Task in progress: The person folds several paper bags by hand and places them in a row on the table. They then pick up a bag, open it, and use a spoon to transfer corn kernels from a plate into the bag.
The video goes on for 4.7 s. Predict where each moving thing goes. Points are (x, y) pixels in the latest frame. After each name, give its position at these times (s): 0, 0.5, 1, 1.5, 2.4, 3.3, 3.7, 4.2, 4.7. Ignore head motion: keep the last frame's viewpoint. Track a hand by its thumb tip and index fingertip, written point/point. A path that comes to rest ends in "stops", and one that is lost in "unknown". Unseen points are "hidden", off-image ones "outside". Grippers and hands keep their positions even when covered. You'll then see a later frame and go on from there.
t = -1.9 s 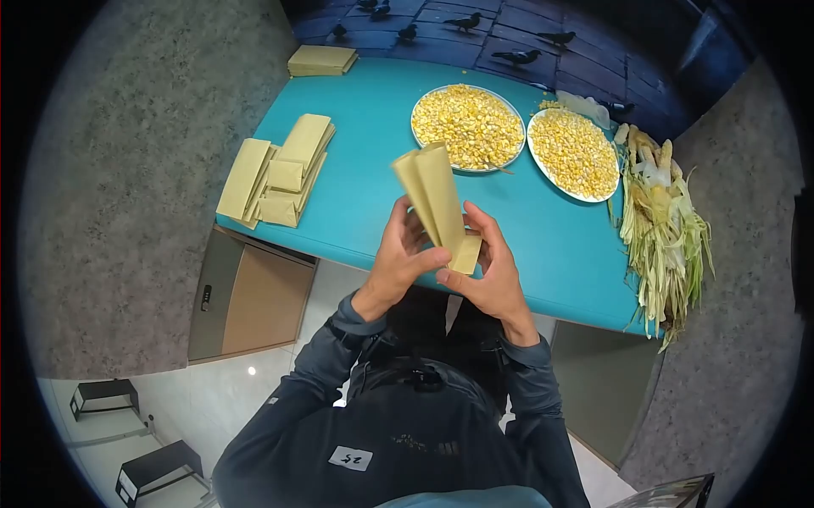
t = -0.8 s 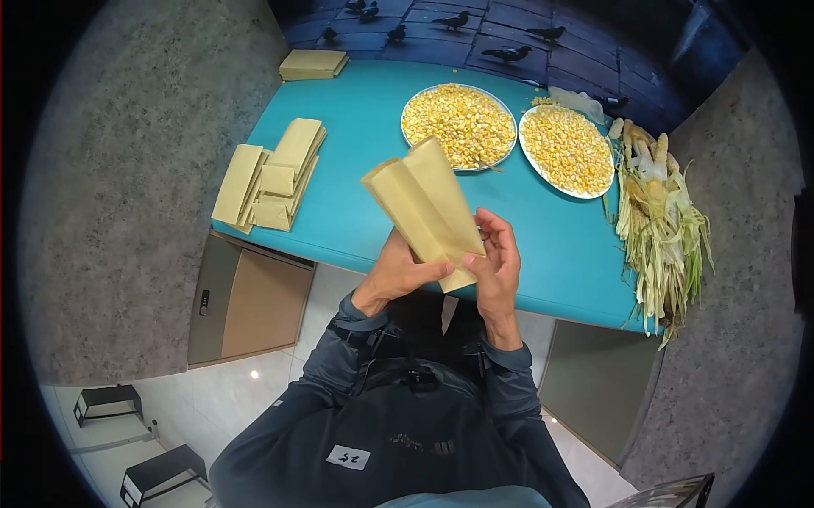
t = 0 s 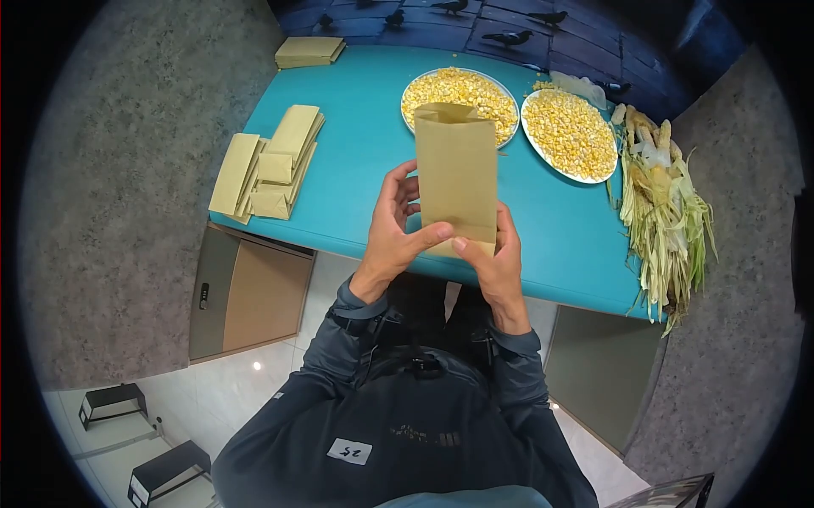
tan paper bag: (457, 180) (421, 187) (448, 206) (457, 207) (470, 224) (423, 212) (349, 171) (299, 150) (317, 143)
left hand: (456, 228)/(421, 163) (449, 232)/(426, 176) (459, 273)/(447, 197) (439, 237)/(424, 176) (439, 251)/(415, 173) (348, 184)/(371, 162) (300, 181)/(334, 172) (269, 173)/(299, 159) (298, 206)/(298, 157)
right hand: (455, 235)/(478, 194) (445, 260)/(472, 198) (438, 270)/(464, 203) (489, 246)/(492, 210) (523, 239)/(508, 228) (490, 249)/(472, 218) (410, 182)/(394, 166) (293, 151)/(311, 145) (337, 136)/(361, 140)

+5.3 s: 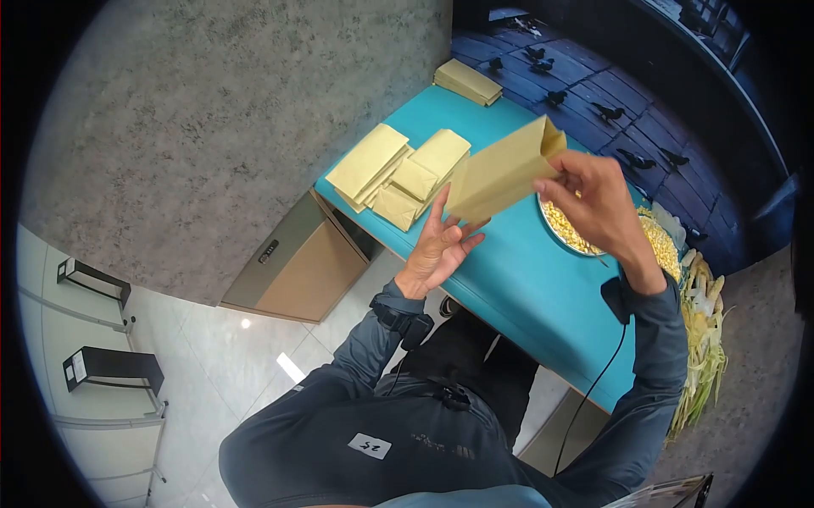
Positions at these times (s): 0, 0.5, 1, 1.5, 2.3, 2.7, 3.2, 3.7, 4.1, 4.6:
tan paper bag: (504, 171) (449, 77) (434, 80) stops
tan paper bag: (431, 164) (431, 164) (431, 164) (431, 164) (431, 164) (429, 163) (452, 148) (566, 266) (585, 313) (583, 314)
left hand: (460, 229)/(459, 187) (495, 263)/(490, 222) (488, 256)/(485, 228) (485, 255)/(484, 229) (484, 251)/(483, 229) (477, 237)/(473, 219) (465, 227)/(442, 201) (527, 296)/(512, 218) (544, 339)/(565, 264) (558, 332)/(558, 267)
right hand: (539, 185)/(552, 183) (453, 69)/(453, 63) (435, 69)/(434, 62) (428, 61)/(425, 57) (426, 74)/(431, 60) (445, 146)/(461, 129) (485, 130)/(486, 132) (610, 275)/(609, 274) (624, 321)/(618, 319) (607, 334)/(607, 327)

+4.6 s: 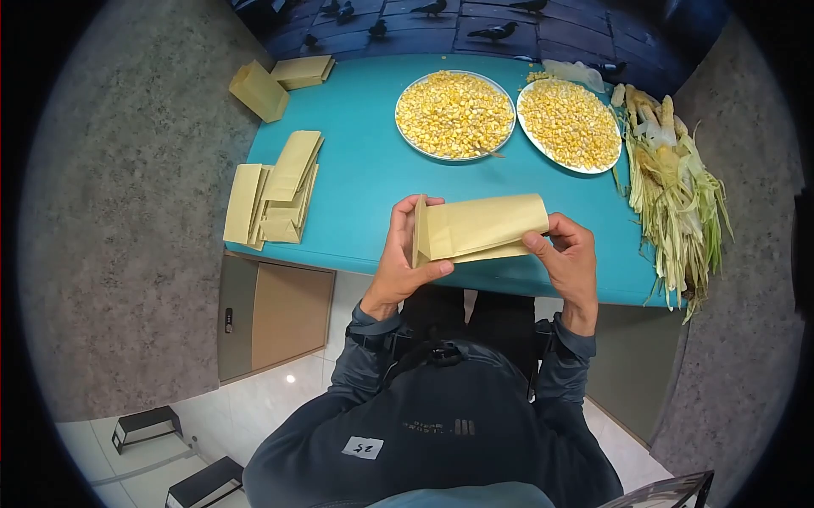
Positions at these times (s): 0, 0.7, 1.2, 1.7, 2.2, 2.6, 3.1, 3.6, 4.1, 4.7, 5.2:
tan paper bag: (481, 230) (490, 240) (477, 240) (474, 245) (467, 236) (465, 233) (460, 236) (455, 226) (454, 217) (436, 209) (312, 133)
left hand: (455, 266)/(427, 196) (447, 279)/(421, 208) (405, 235)/(415, 198) (409, 253)/(420, 213) (406, 245)/(413, 207) (401, 252)/(391, 185) (440, 290)/(414, 210) (428, 282)/(406, 198) (416, 263)/(397, 196) (405, 259)/(372, 199) (334, 235)/(303, 190)
right hand: (524, 236)/(525, 226) (540, 232)/(529, 214) (528, 259)/(513, 243) (529, 249)/(509, 243) (523, 233)/(507, 224) (518, 220)/(506, 213) (513, 198)/(498, 200) (489, 219)/(483, 209) (493, 220)/(489, 205) (492, 229)/(492, 220) (335, 116)/(352, 101)

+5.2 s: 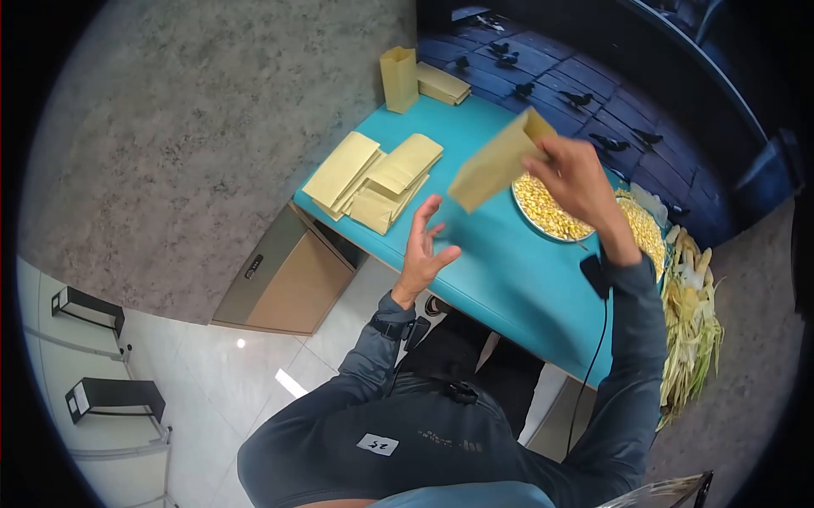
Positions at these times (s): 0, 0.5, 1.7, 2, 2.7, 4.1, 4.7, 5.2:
tan paper bag: (500, 160) (429, 82) (422, 85) (431, 81) (437, 99) (435, 91) (424, 88) (423, 87)
left hand: (455, 249)/(429, 194) (473, 266)/(468, 231) (465, 259)/(462, 237) (463, 259)/(461, 240) stops
right hand: (528, 161)/(542, 159) (428, 74)/(429, 64) (418, 69)/(417, 61) (394, 80)/(396, 69) (464, 96)/(469, 91) (431, 77)/(430, 69) (417, 74)/(418, 68) (416, 76)/(415, 65)

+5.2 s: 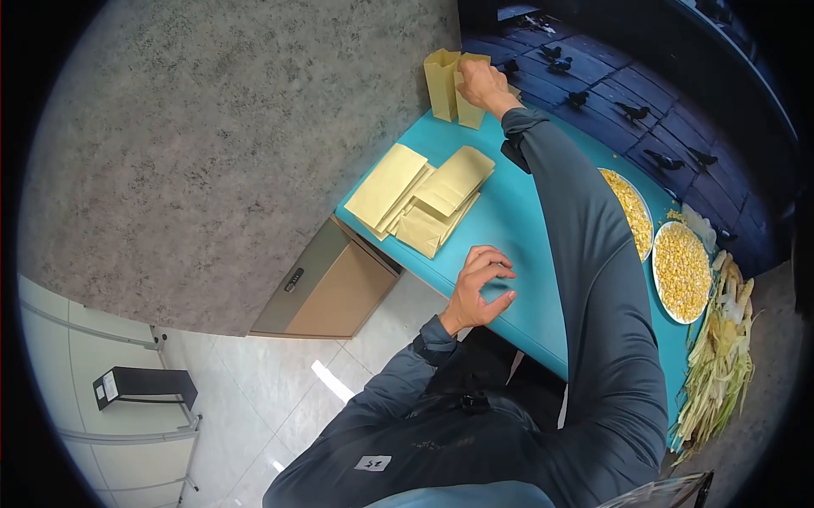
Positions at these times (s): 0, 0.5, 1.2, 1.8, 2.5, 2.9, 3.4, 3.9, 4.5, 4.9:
tan paper bag: (454, 180) (454, 180) (451, 187) (530, 278) (554, 279) (562, 288) (561, 294) (586, 307) (593, 331) (583, 340)
right hand: (463, 84)/(462, 71) (438, 121)/(446, 106) (472, 211)/(468, 205) (536, 337)/(577, 292) (555, 337)/(576, 301) (576, 334)/(579, 306) (580, 338)/(579, 314) (601, 365)/(656, 334) (600, 367)/(616, 362) (611, 370)/(611, 361)

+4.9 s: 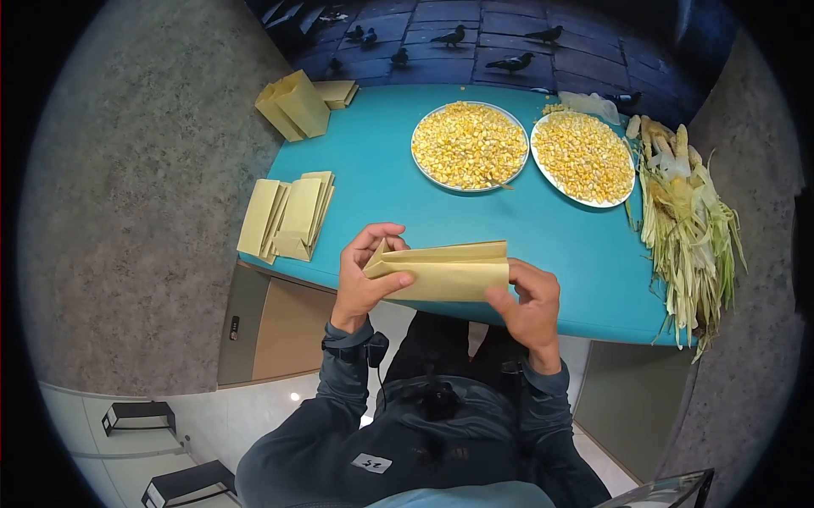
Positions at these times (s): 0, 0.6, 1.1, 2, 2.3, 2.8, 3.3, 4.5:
tan paper bag: (439, 271) (446, 266) (447, 273) (442, 264) (452, 268) (448, 251) (440, 243) (327, 99)
left hand: (410, 279)/(402, 227) (418, 281)/(392, 230) (403, 295)/(391, 210) (380, 299)/(383, 205) (409, 341)/(387, 214) (400, 296)/(387, 210) (401, 294)/(381, 215) (381, 252)/(338, 214)
right hand: (481, 289)/(484, 279) (500, 283)/(492, 275) (483, 290)/(473, 277) (484, 300)/(477, 288) (502, 262)/(484, 258) (497, 281)/(480, 273) (492, 276)/(496, 245) (313, 92)/(314, 86)

